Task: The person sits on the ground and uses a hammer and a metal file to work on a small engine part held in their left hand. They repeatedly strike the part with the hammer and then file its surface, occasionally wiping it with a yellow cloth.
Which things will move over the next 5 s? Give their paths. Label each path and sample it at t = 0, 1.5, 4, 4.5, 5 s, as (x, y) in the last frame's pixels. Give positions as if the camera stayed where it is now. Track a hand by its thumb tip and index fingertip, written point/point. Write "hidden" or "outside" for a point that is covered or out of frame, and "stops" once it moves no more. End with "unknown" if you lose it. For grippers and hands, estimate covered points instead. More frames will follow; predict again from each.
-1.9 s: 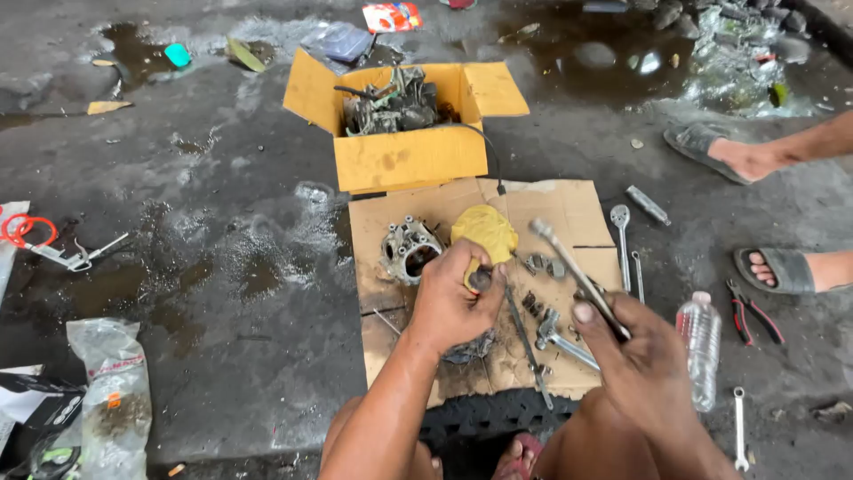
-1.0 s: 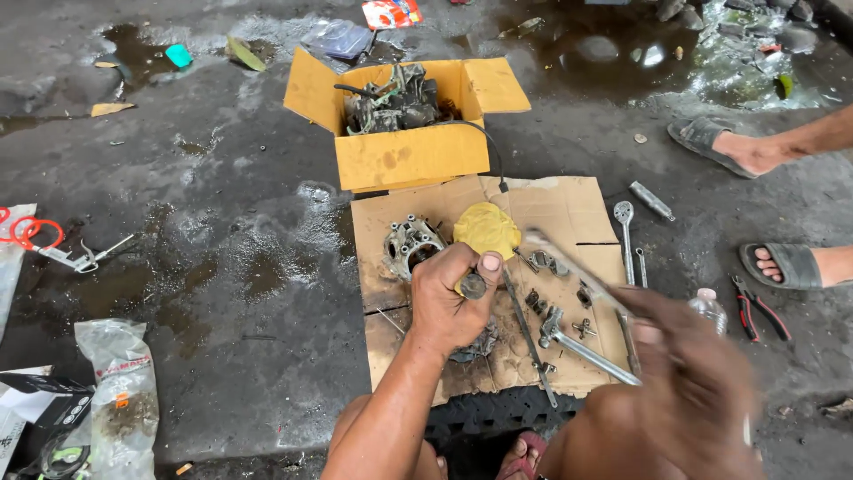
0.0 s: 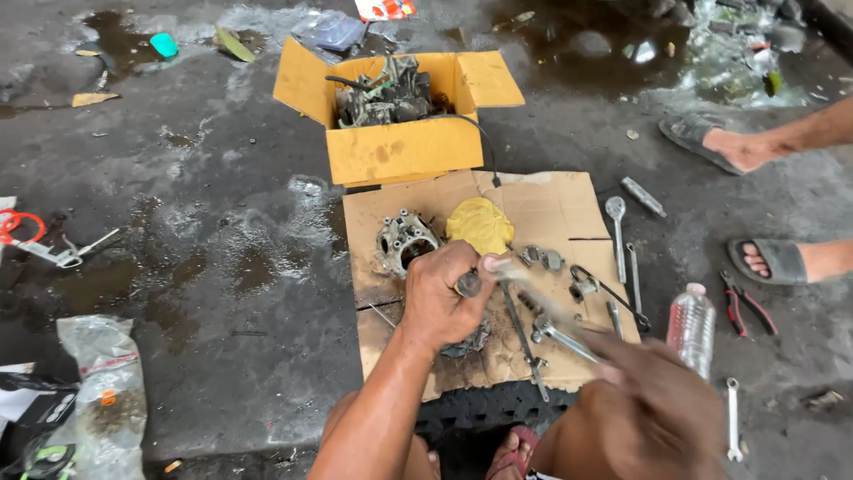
large steel wrench: (553, 313) (600, 317) (649, 323) (568, 316) (510, 321)
right hand: (606, 361)/(600, 333) (611, 382)/(618, 334) (610, 381)/(578, 349) (595, 366)/(572, 360) (558, 374)/(553, 338)

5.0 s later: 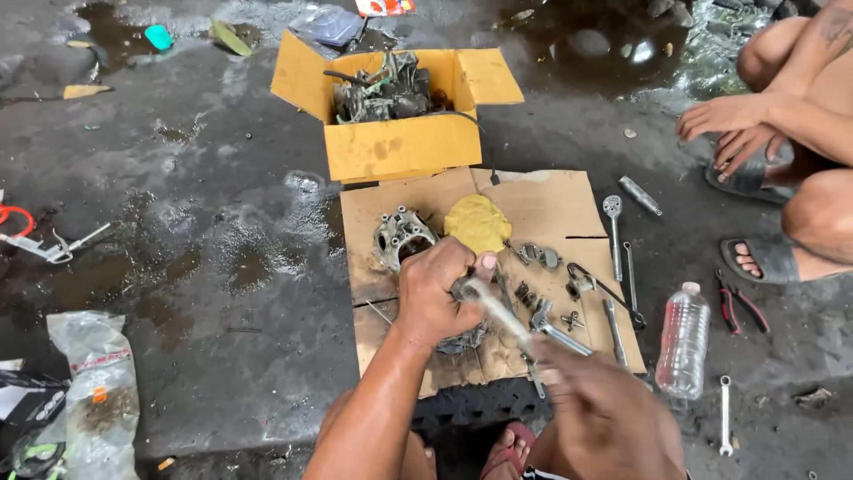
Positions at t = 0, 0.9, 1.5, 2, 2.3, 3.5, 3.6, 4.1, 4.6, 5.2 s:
large steel wrench: (510, 321) (583, 309) (665, 359) (526, 340) (514, 314) (521, 313) (653, 336) (570, 340) (514, 324) (545, 336)
left hand: (486, 267)/(466, 279) (484, 258)/(470, 262) (479, 253)/(464, 264) (486, 258)/(463, 280) (491, 260)/(473, 276) (481, 281)/(475, 280) (496, 267)/(481, 282) (486, 273)/(471, 275) (496, 273)/(480, 281) (495, 269)/(476, 282)
right hand: (558, 375)/(552, 338) (589, 372)/(585, 349) (602, 362)/(629, 334) (548, 369)/(547, 338) (569, 376)/(556, 329) (553, 371)/(551, 329) (583, 380)/(581, 343) (573, 375)/(572, 336) (557, 380)/(555, 345) (557, 374)/(550, 340)

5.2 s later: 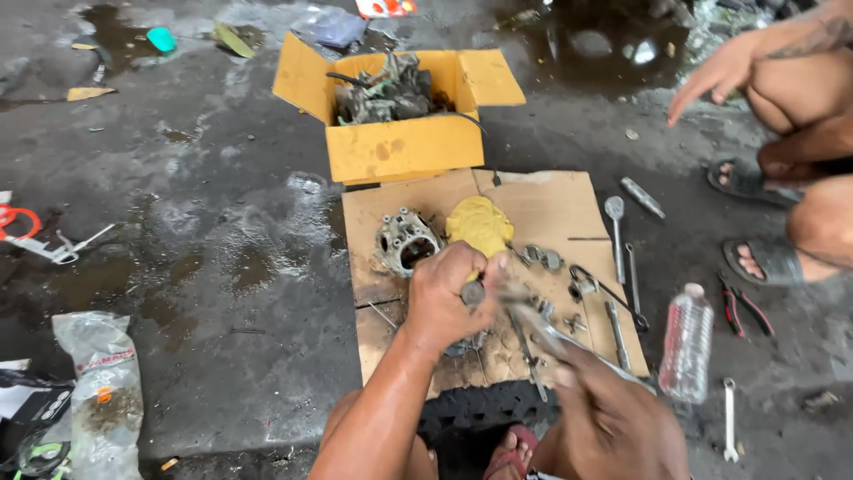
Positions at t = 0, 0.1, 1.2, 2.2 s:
large steel wrench: (544, 331) (586, 322) (673, 381) (552, 316)
left hand: (494, 265)/(475, 277) (499, 261)/(475, 281) (506, 271)/(488, 287) (516, 288)/(508, 283)
right hand: (556, 369)/(549, 335) (583, 367)/(565, 335) (602, 386)/(588, 359) (590, 360)/(576, 347)

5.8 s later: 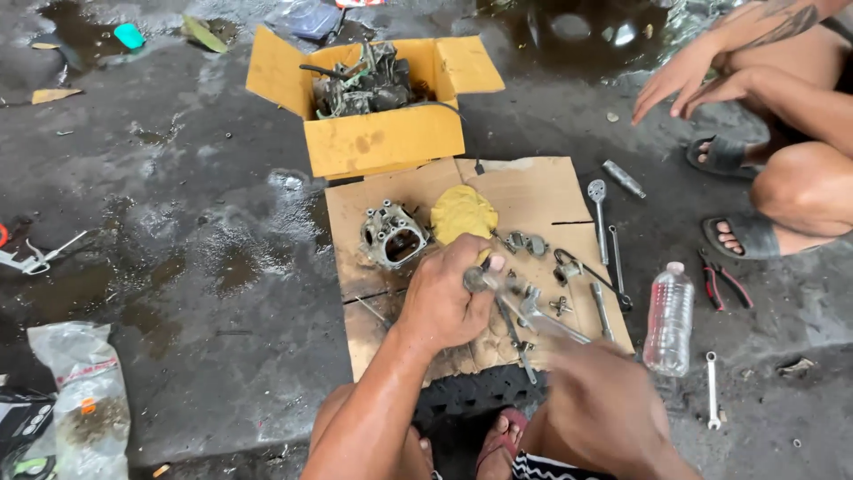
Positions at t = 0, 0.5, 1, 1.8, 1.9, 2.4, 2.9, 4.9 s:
large steel wrench: (533, 313) (703, 335) (608, 317) (530, 310) (637, 317) (724, 442) (558, 313) (548, 311)
cylindrical metal part wrapped in yellow and red cloth: (475, 277) (470, 268) (467, 273) (473, 274) (474, 275) (463, 269) (465, 274) (454, 273)
right hand: (615, 349)/(620, 353) (639, 372)/(649, 354) (598, 368)/(595, 340) (543, 352)/(534, 321) (616, 371)/(614, 332) (540, 410)/(541, 415) (580, 363)/(568, 329) (605, 358)/(592, 339)

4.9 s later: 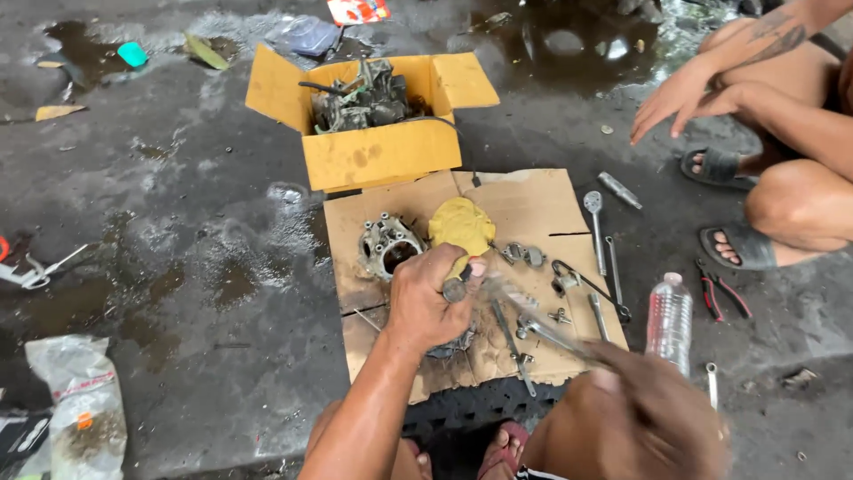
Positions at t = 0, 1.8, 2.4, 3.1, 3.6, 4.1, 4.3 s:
large steel wrench: (546, 324) (515, 318) (551, 333) (506, 321) (641, 354) (601, 345) (633, 363)
cylindrical metal part wrapped in yellow and red cloth: (454, 287) (460, 292) (465, 298) (470, 294) (471, 296) (465, 283) (462, 285)
left hand: (480, 273)/(471, 266) (477, 296)/(483, 272) (489, 281)/(484, 268) (490, 285)/(488, 265) (489, 287)/(491, 266) (484, 273)/(479, 245) (486, 272)/(481, 255)
right hand: (602, 370)/(590, 352) (555, 371)/(548, 338) (568, 366)/(559, 346) (555, 384)/(550, 357) (598, 366)/(594, 348) (641, 376)/(647, 352) (676, 399)/(674, 371)

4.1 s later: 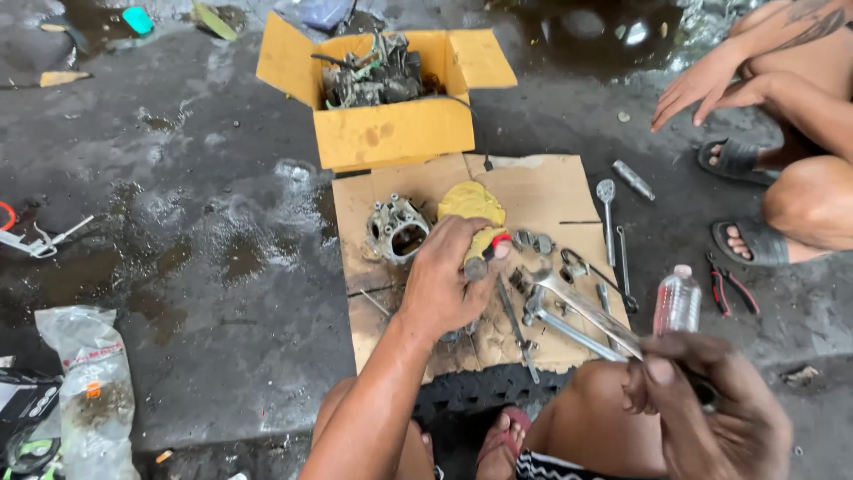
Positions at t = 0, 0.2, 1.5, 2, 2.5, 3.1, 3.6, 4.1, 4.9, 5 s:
large steel wrench: (616, 332) (650, 351) (636, 370) (704, 382) (663, 278) (503, 283) (498, 309) stops
cylindrical metal part wrapped in yellow and red cloth: (477, 265) (474, 268) (493, 281) (490, 274) (475, 249) (467, 249) (459, 219) (467, 242) (481, 262) (483, 265)
long thin metal file: (514, 321) (514, 321) (514, 321) (514, 321) (514, 321) hidden hidden (544, 228) (542, 265) (551, 252)
left hand: (497, 256)/(492, 228) (500, 255)/(494, 238) (500, 271)/(498, 245) (501, 273)/(506, 242) (477, 271)/(475, 235) (474, 259)/(472, 228) (467, 229)/(463, 200) (477, 246)/(480, 211) (489, 272)/(486, 231) (493, 282)/(493, 235)
right hand: (654, 365)/(661, 341) (690, 389)/(689, 361) (670, 367)/(619, 352) (657, 353)/(634, 331) (606, 250)/(576, 257) (499, 316)/(511, 322) (500, 318)/(508, 312) (551, 265)/(537, 258) (550, 276)/(542, 266) (555, 270)/(543, 244)

